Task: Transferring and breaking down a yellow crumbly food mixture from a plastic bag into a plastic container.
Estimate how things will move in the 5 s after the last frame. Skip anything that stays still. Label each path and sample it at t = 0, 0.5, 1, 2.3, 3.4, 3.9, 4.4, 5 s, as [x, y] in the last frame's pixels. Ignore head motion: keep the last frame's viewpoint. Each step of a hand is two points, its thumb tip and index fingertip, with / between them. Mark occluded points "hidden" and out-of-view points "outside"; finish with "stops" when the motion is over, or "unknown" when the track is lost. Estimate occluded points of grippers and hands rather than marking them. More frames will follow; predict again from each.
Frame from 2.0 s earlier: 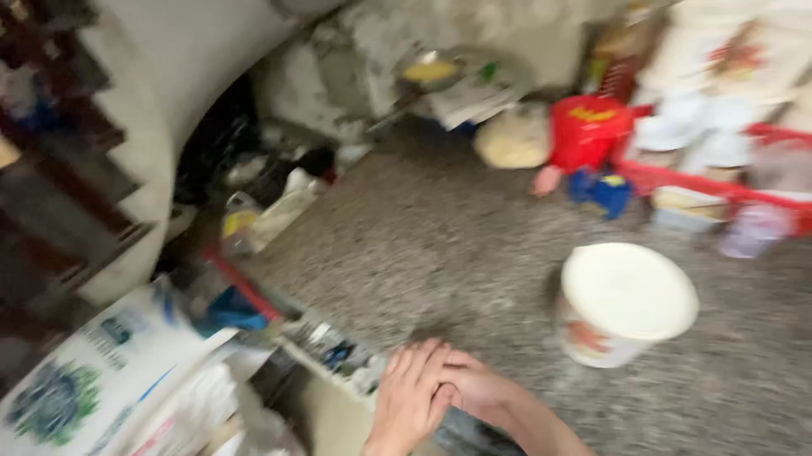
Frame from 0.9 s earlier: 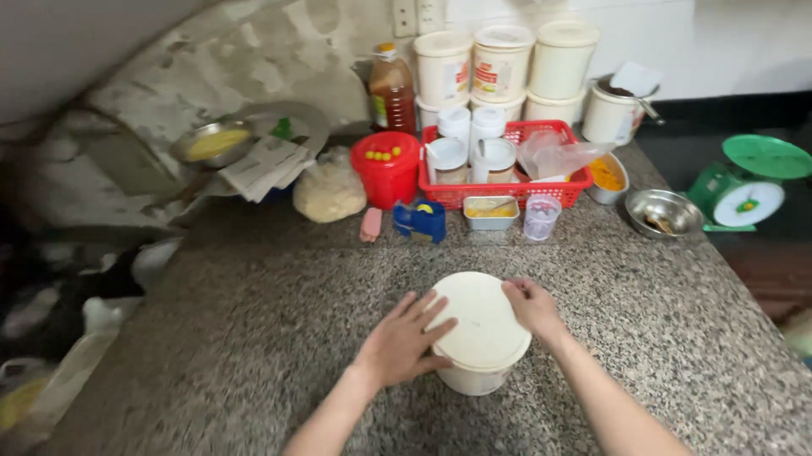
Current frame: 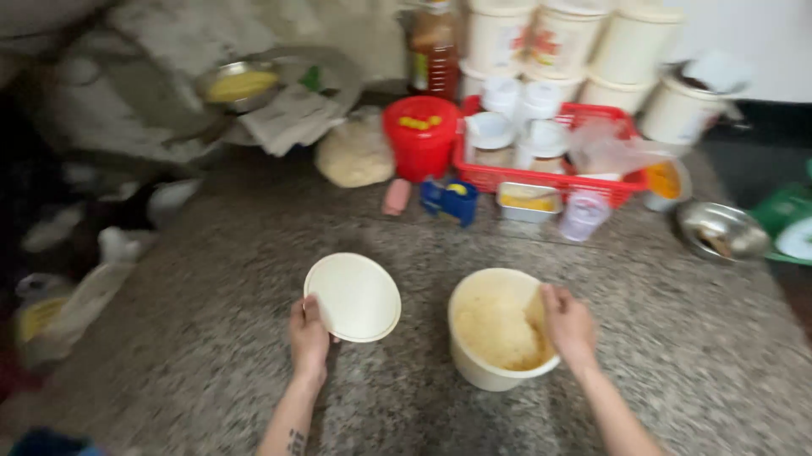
white plastic tub: [502, 329] [652, 398] [652, 398] [664, 370] [632, 236] [632, 236] [548, 217] [570, 162]
round white plastic lid: [353, 298] [310, 281] [567, 26] stops
clear plastic bag of yellow crumbly food: [354, 151] [354, 151] [354, 151] [446, 282] [488, 248] [479, 229] [450, 203] [502, 150]
small clump of yellow food: hidden hidden hidden hidden hidden hidden [414, 219] [508, 199]
left hand: [308, 299]/[319, 298] [296, 302]/[294, 295] [348, 265]/[326, 252] [422, 344]/[421, 339] [467, 304]/[450, 265] [449, 286]/[449, 274] [420, 220]/[421, 217] [520, 200]/[521, 190]
right hand: [547, 291]/[552, 303] [547, 279]/[546, 264] [516, 311]/[510, 287] [684, 335]/[679, 320] [522, 294]/[541, 299] [512, 267]/[505, 257] [570, 242]/[572, 223] [571, 195]/[562, 188]

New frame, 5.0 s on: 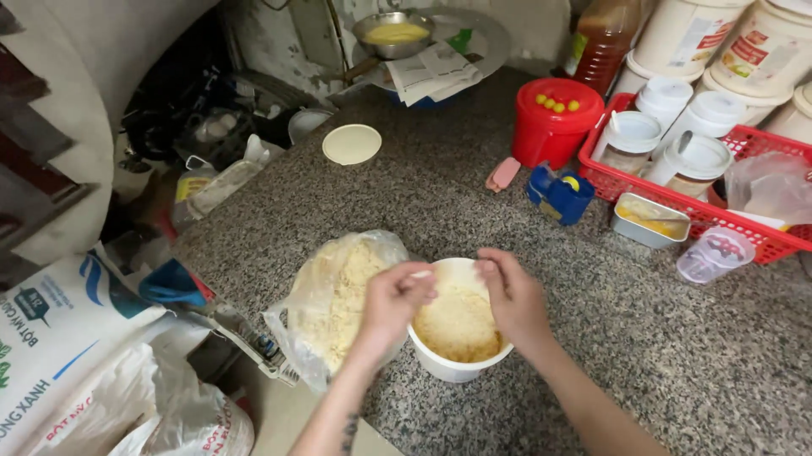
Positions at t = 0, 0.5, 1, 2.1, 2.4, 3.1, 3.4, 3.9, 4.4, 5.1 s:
white plastic tub: [459, 322] [498, 270] stops
small clump of yellow food: [417, 277] [468, 279] [479, 272] [477, 258] [479, 254] hidden hidden hidden hidden hidden
left hand: [431, 279]/[432, 263] [478, 291]/[480, 271] [477, 271]/[482, 266] [473, 251]/[480, 248] [476, 256]/[479, 255] [460, 240]/[466, 245] [486, 251]/[484, 254] [470, 239]/[475, 243] [492, 248]/[492, 246] [490, 241]/[493, 241]
right hand: [488, 264]/[478, 252] [477, 269]/[466, 259] [485, 258]/[473, 253] [486, 256]/[479, 254] [484, 253]/[479, 257] [503, 255]/[495, 252] [504, 245]/[497, 246] [511, 242]/[503, 241] [505, 236]/[497, 235] [500, 237]/[495, 239]

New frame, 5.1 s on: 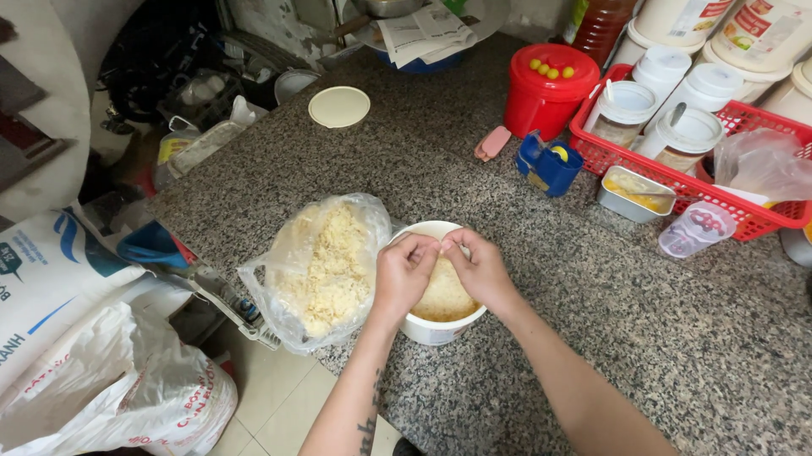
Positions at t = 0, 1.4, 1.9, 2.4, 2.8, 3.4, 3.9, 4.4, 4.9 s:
small clump of yellow food: hidden hidden hidden [470, 254] [464, 231] [450, 219] hidden hidden hidden
left hand: [437, 251]/[440, 251] [438, 242]/[441, 243] [443, 245]/[440, 249] [459, 247]/[464, 243] [458, 225]/[464, 225] [442, 211]/[451, 213] [456, 218]/[462, 218] [456, 226]/[457, 229] [433, 209]/[440, 214]
right hand: [447, 243]/[442, 245] [471, 228]/[463, 235] [468, 232]/[464, 219] [472, 240]/[461, 225] [482, 235]/[466, 226] [467, 227]/[460, 228] [460, 230]/[456, 226] [463, 223]/[461, 221] [486, 216]/[479, 216]

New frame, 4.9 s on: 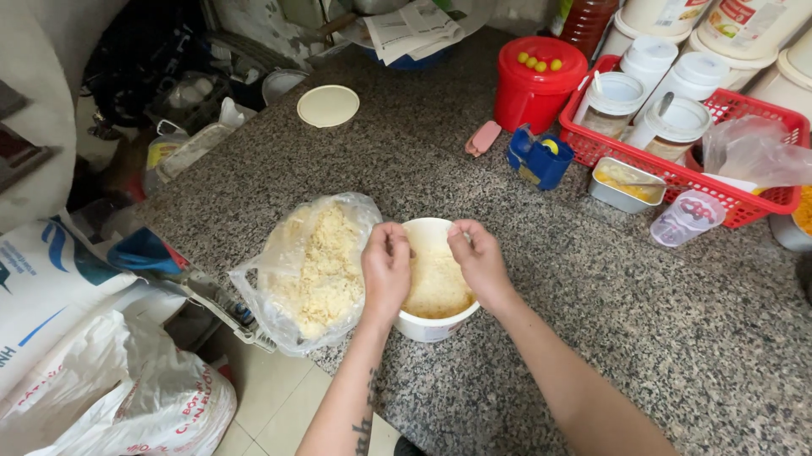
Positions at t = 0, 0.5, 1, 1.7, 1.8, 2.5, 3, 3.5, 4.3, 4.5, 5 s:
left hand: [401, 234]/[408, 237] [429, 238]/[431, 243] [406, 222]/[414, 229] [410, 223]/[419, 229] [406, 222]/[417, 229] [442, 240]/[446, 240] [435, 232]/[442, 224] [427, 223]/[434, 224] [442, 235]/[444, 237] [428, 226]/[432, 227] [430, 225]/[439, 227]
right hand: [457, 231]/[449, 231] [441, 237]/[437, 236] [463, 227]/[455, 227] [449, 231]/[442, 232] [452, 230]/[447, 230] [454, 246]/[452, 205] [449, 235]/[445, 233] [458, 227]/[452, 231] [452, 228]/[447, 232] [457, 225]/[447, 234] [447, 233]/[441, 236]

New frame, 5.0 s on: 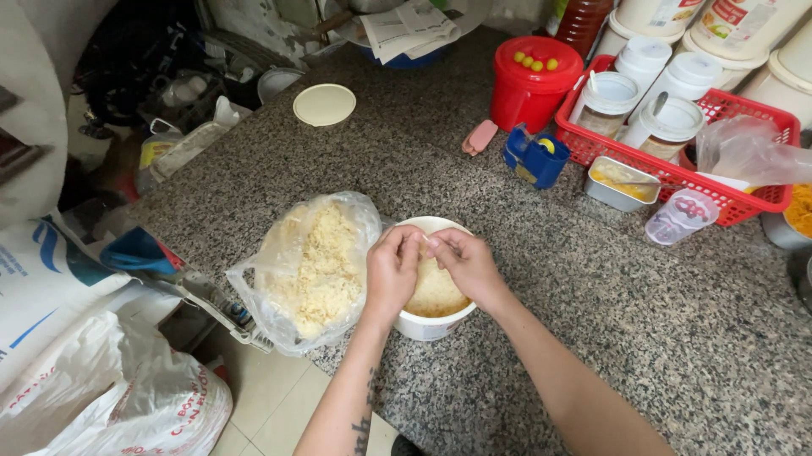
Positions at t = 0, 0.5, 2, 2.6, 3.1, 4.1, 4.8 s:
left hand: [415, 238]/[425, 239] [424, 243]/[429, 244] [434, 245]/[437, 244] [437, 247]/[436, 243] [428, 240]/[430, 242] stops
right hand: [433, 243]/[426, 246] [435, 247]/[428, 244] [444, 237]/[432, 228] [447, 237]/[437, 216] [441, 236]/[435, 235] [450, 237]/[445, 235] [447, 238]/[441, 235]

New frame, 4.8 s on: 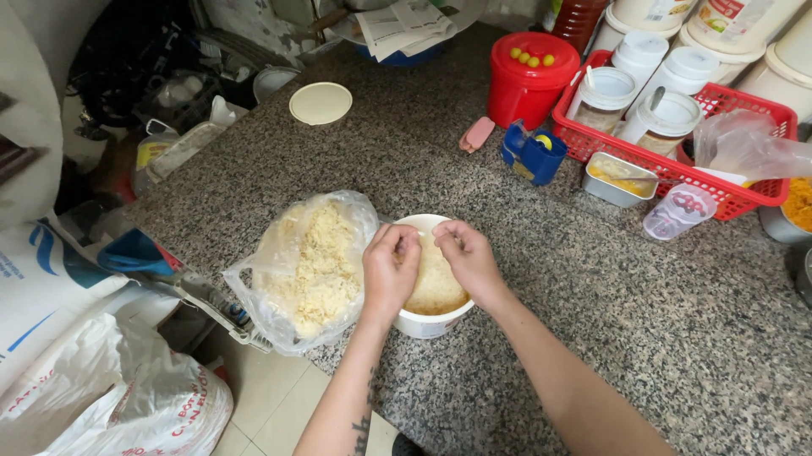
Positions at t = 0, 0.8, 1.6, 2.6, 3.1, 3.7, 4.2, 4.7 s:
right hand: [441, 237]/[435, 235] [446, 229]/[440, 228] [440, 232]/[429, 240] [450, 239]/[444, 209] [449, 239]/[439, 219] [448, 237]/[437, 221] [441, 234]/[437, 234] [429, 243]/[425, 239]

